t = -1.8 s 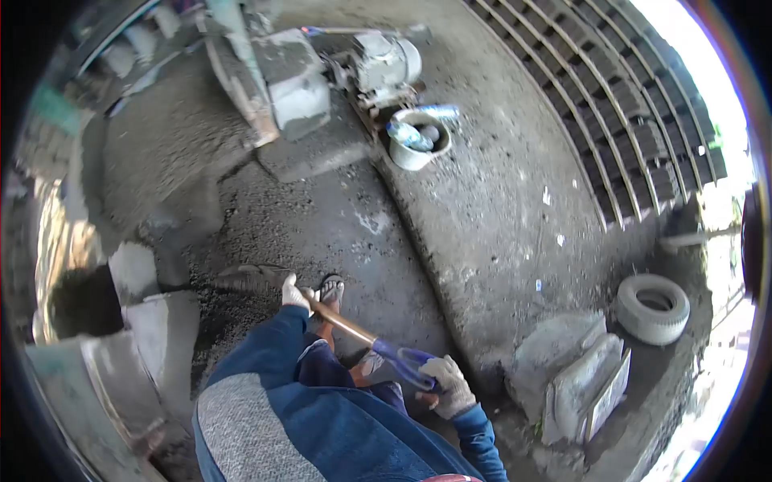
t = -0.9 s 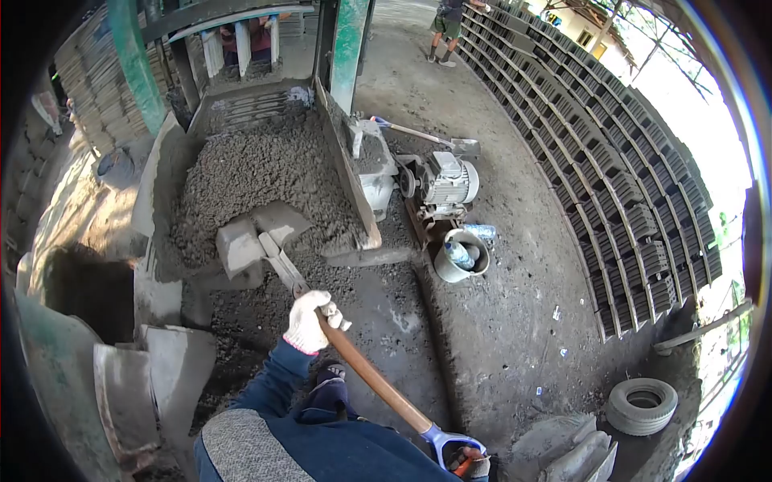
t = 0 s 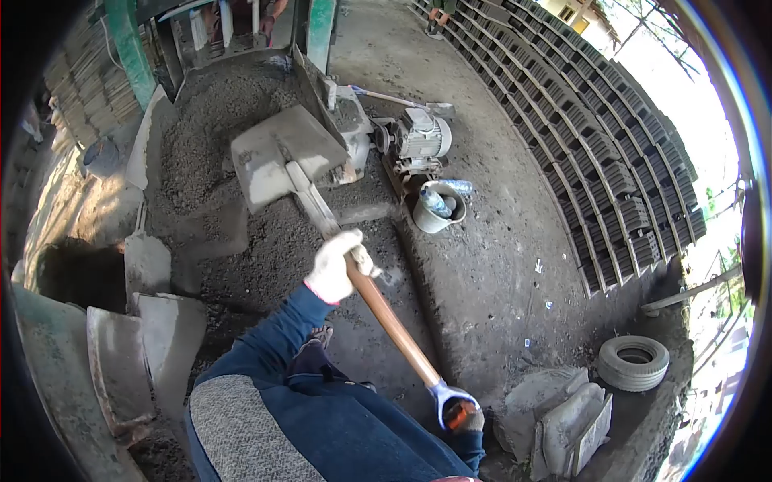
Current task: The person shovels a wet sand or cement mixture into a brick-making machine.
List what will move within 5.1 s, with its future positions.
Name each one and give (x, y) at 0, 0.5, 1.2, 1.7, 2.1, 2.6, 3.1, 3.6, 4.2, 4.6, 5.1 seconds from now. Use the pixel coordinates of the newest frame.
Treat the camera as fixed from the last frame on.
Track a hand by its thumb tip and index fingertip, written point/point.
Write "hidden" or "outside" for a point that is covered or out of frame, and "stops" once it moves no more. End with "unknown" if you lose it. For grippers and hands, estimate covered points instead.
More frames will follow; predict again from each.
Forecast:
wooden shovel with blue D-handle: (350, 263) (332, 233) (366, 194) (239, 130) (286, 155) (357, 312) (379, 321) (351, 289) (307, 245) (320, 277) (344, 336)
left hand: (356, 234)/(353, 243) (336, 213)/(338, 214) (336, 164)/(376, 182) (212, 146)/(251, 137) (266, 132)/(270, 138) (335, 293)/(338, 299) (396, 328)/(396, 330) (365, 302)/(363, 305) (290, 265)/(291, 274) (315, 306)/(320, 320) (360, 344)/(359, 346)
right hand: (461, 401)/(459, 402) (432, 384)/(431, 383) (663, 292)/(670, 284) outside (464, 222)/(467, 227) (490, 347)/(497, 333) (438, 368)/(436, 370) (391, 339)/(390, 339) (328, 291)/(326, 292) (344, 335)/(345, 336) (402, 408)/(406, 410)

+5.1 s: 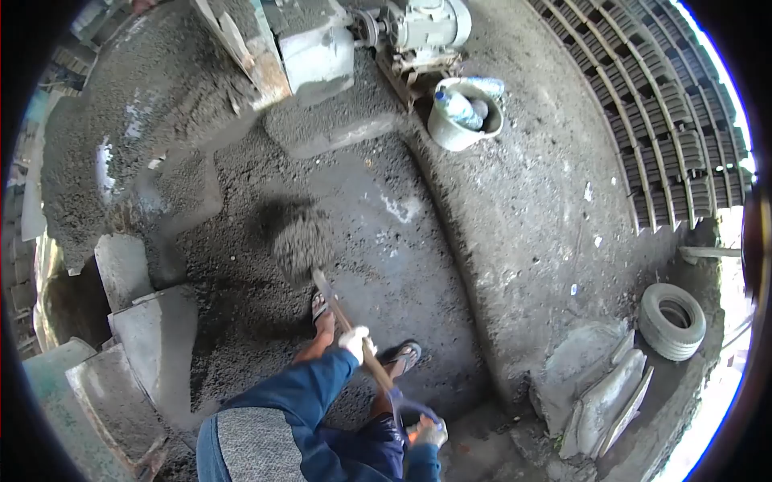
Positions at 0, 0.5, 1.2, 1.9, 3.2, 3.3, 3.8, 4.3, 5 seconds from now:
wooden shovel with blue D-handle: (343, 323) (356, 372) (356, 362) (259, 285) (307, 284) (323, 305) (384, 392) (305, 391) (356, 460)
left hand: (365, 329)/(364, 333) (405, 403)/(407, 409) (371, 356)/(369, 361) (270, 317)/(278, 337) (316, 288)/(321, 296) (339, 310)/(337, 313) (415, 400)/(414, 401) (292, 386)/(302, 393) (331, 458)/(342, 452)
right hand: (423, 416)/(428, 418) (474, 433)/(468, 426) (419, 437)/(425, 435) (277, 365)/(277, 361) (361, 381)/(361, 380) (386, 399)/(388, 397) (482, 461)/(481, 457) (467, 395)/(465, 381) (375, 381)/(375, 373)

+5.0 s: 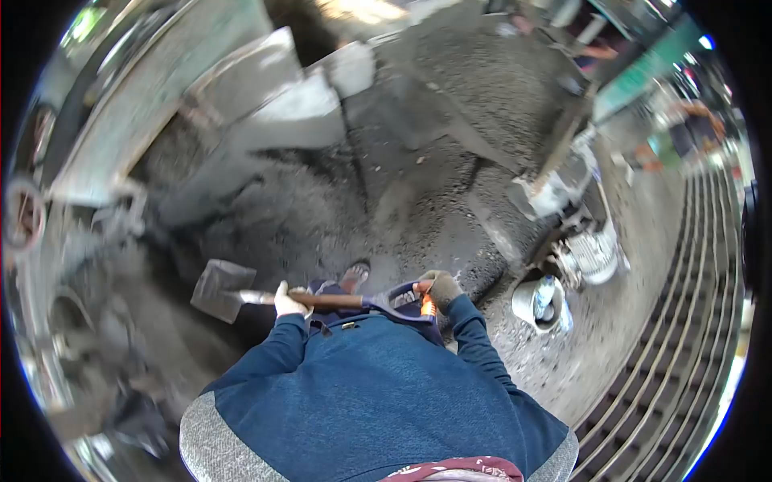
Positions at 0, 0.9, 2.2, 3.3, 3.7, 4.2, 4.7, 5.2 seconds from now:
wooden shovel with blue D-handle: (311, 299) (293, 342) (263, 345) (342, 117) (241, 209) (304, 404) (265, 381) (290, 363)
left hand: (283, 282)/(294, 289) (229, 440)/(241, 430) (271, 429)/(279, 427) (264, 248)/(250, 231) (207, 318)/(217, 318) outside/(335, 479) (274, 442)/(283, 440) (291, 448)/(302, 449)
right hand: (415, 287)/(417, 286) (322, 275)/(326, 272) (264, 341)/(266, 341) (393, 75)/(393, 83) (254, 157)/(260, 164) (300, 399)/(301, 399) (267, 370)/(268, 369) (288, 356)/(290, 356)

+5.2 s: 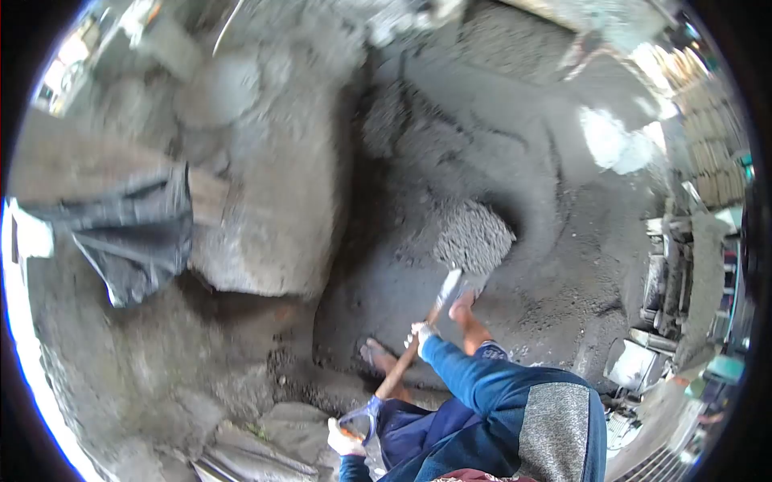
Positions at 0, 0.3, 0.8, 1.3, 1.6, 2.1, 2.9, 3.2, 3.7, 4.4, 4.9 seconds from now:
wooden shovel with blue D-handle: (420, 337) (536, 300) hidden (720, 324) (660, 366) (641, 380) (664, 347) (661, 321) (625, 306) (557, 280) (615, 352)
left hand: (329, 420)/(344, 432) (384, 344)/(401, 367) unknown
right hand: (412, 323)/(415, 325) (539, 280)/(538, 284) unknown

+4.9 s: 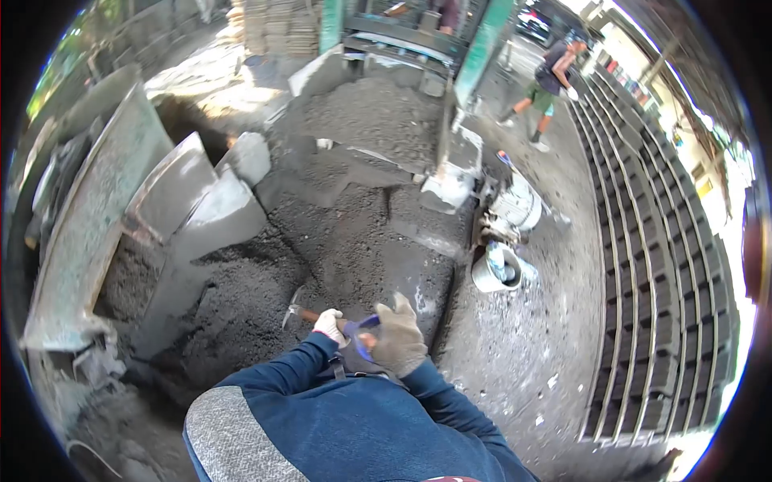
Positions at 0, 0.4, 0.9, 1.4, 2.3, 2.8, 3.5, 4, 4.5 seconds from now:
wooden shovel with blue D-handle: (328, 322) (369, 303) (394, 215) (394, 127) (393, 273) (402, 157) (449, 160) (388, 84) (386, 187)
left hand: (339, 314)/(341, 315) (380, 287)/(381, 298) (412, 202)/(409, 203) (403, 114)/(399, 116) (415, 267)/(414, 268) (415, 138)/(414, 139) (436, 143)/(473, 176) (368, 88)/(384, 96) (398, 158)/(399, 166)
right hand: (373, 329)/(385, 301) (468, 399)/(477, 386) (450, 384)/(448, 388) (418, 238)/(418, 243) (397, 434)/(397, 433) (396, 275)/(395, 282) (736, 227)/(739, 225) (456, 57)/(483, 65) (484, 290)/(485, 294)

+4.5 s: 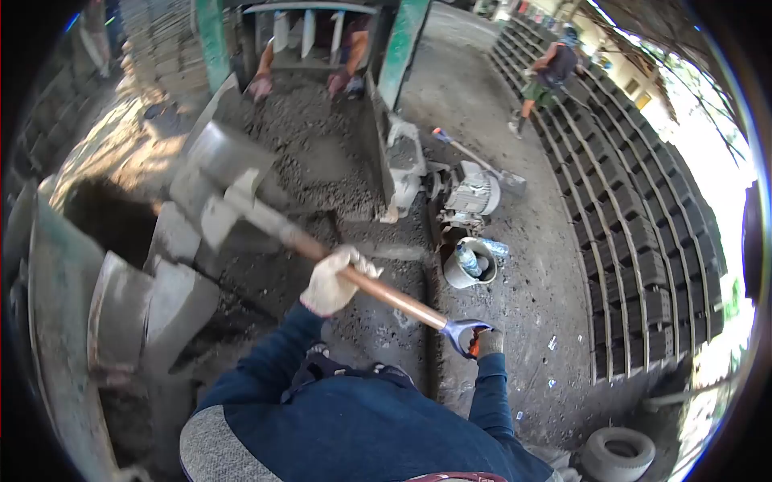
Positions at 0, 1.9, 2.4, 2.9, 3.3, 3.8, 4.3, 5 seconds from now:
wooden shovel with blue D-handle: (338, 265) (368, 481) (337, 477) (319, 449) (249, 396) (273, 450) (400, 479) (339, 445)
left hand: (344, 250)/(349, 260) outside outside outside outside outside outside outside
right hand: (473, 325)/(475, 328) (361, 475)/(363, 475) (337, 473)/(338, 472) (312, 448)/(313, 444) (229, 356)/(234, 360) (251, 438)/(256, 436) outside (330, 445)/(331, 442)

